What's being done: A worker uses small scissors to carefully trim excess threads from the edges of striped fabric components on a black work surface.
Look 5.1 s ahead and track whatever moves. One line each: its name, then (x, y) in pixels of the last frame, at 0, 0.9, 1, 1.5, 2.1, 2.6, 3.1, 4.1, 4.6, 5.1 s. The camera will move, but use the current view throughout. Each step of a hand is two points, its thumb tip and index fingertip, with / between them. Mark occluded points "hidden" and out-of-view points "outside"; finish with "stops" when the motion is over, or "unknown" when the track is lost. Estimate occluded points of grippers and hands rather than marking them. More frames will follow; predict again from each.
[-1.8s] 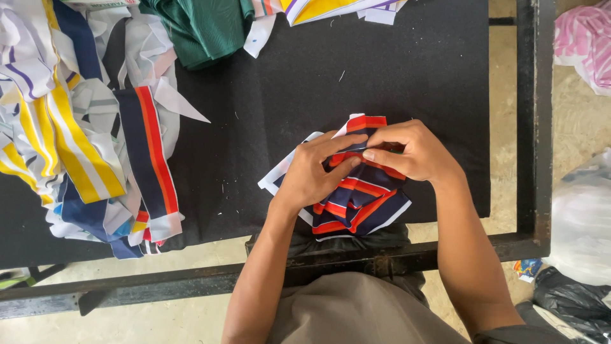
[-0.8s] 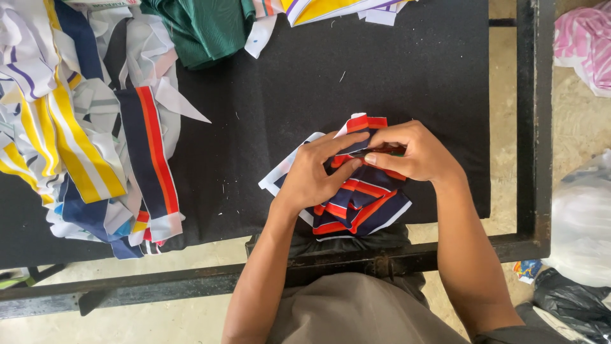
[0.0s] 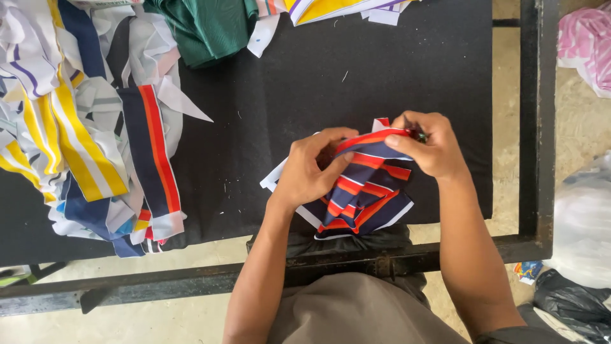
small thread snips: (414, 135) (447, 114) (435, 121) (412, 136) (431, 126) (457, 113) (397, 148) (387, 145) stops
left hand: (350, 156)/(357, 132) (346, 149)/(344, 136) (356, 164)/(354, 121) (335, 147)/(364, 148) (345, 157)/(353, 129) (356, 158)/(360, 123) (358, 156)/(360, 125) (350, 147)/(352, 134) (336, 146)/(360, 140) (353, 147)/(357, 128)
right hand: (385, 141)/(394, 146) (410, 122)/(414, 128) (397, 130)/(400, 131) (377, 148)/(380, 150) (397, 134)/(396, 125) (426, 104)/(420, 108) (381, 156)/(375, 148) (362, 161)/(367, 152) (363, 158)/(371, 155) (372, 152)/(372, 157)

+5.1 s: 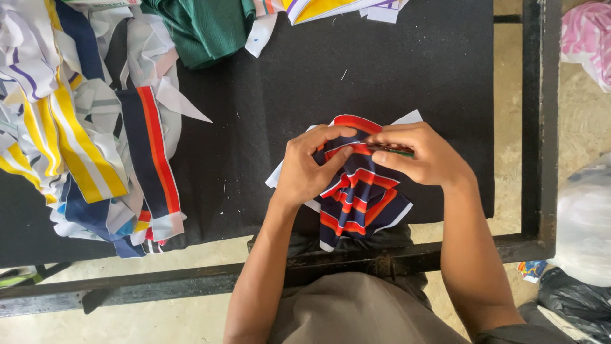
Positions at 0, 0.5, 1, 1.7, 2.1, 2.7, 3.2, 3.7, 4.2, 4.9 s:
left hand: (351, 147)/(355, 128) (354, 153)/(359, 131) (354, 154)/(362, 130) (360, 161)/(371, 136) (362, 163)/(373, 138) (361, 165)/(372, 137) (360, 165)/(373, 136) (358, 164)/(372, 134) stops

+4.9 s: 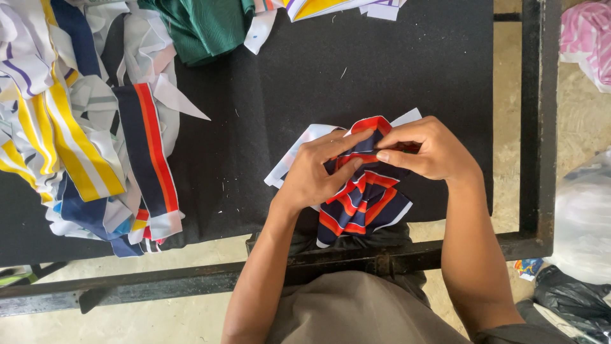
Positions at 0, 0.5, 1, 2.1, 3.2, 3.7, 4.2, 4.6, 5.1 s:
left hand: (357, 162)/(368, 131) (357, 161)/(367, 130) (359, 163)/(371, 131) (361, 166)/(372, 131) (362, 165)/(371, 128) (364, 167)/(373, 129) (362, 166)/(370, 129) (354, 163)/(363, 124) (357, 164)/(363, 110)
right hand: (379, 152)/(376, 158) (379, 152)/(377, 159) (377, 155)/(376, 160) (377, 156)/(375, 161) (375, 158)/(372, 162) (374, 159)/(373, 161) (375, 158)/(374, 160) (390, 156)/(382, 154) (360, 167)/(351, 133)

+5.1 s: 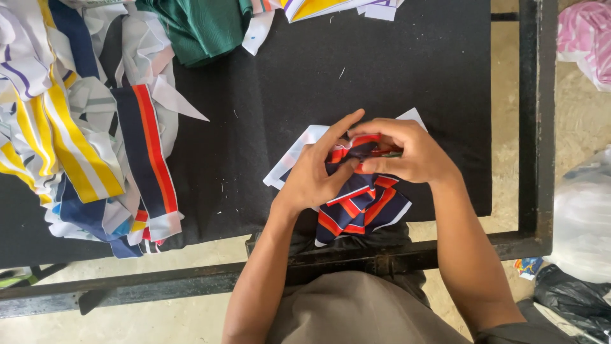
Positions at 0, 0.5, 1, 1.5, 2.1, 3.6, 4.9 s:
navy fabric with red-orange stripes: (361, 189) (369, 175) (365, 177) (362, 181) (361, 182) (365, 182) (366, 180)
small thread snips: (390, 148) (455, 124) (431, 129) (405, 135) (401, 136) (396, 129) (398, 137)
left hand: (355, 164)/(361, 109) (359, 161)/(360, 150) (355, 172)/(337, 172) (372, 162)/(374, 136) (351, 157)/(357, 146) (364, 164)/(368, 156) (357, 150)/(358, 134)
right hand: (358, 167)/(350, 133) (415, 128)/(415, 124) (390, 130)/(392, 129) (374, 138)/(374, 141) (371, 135)/(371, 140) (373, 128)/(370, 130) (378, 138)/(369, 136)

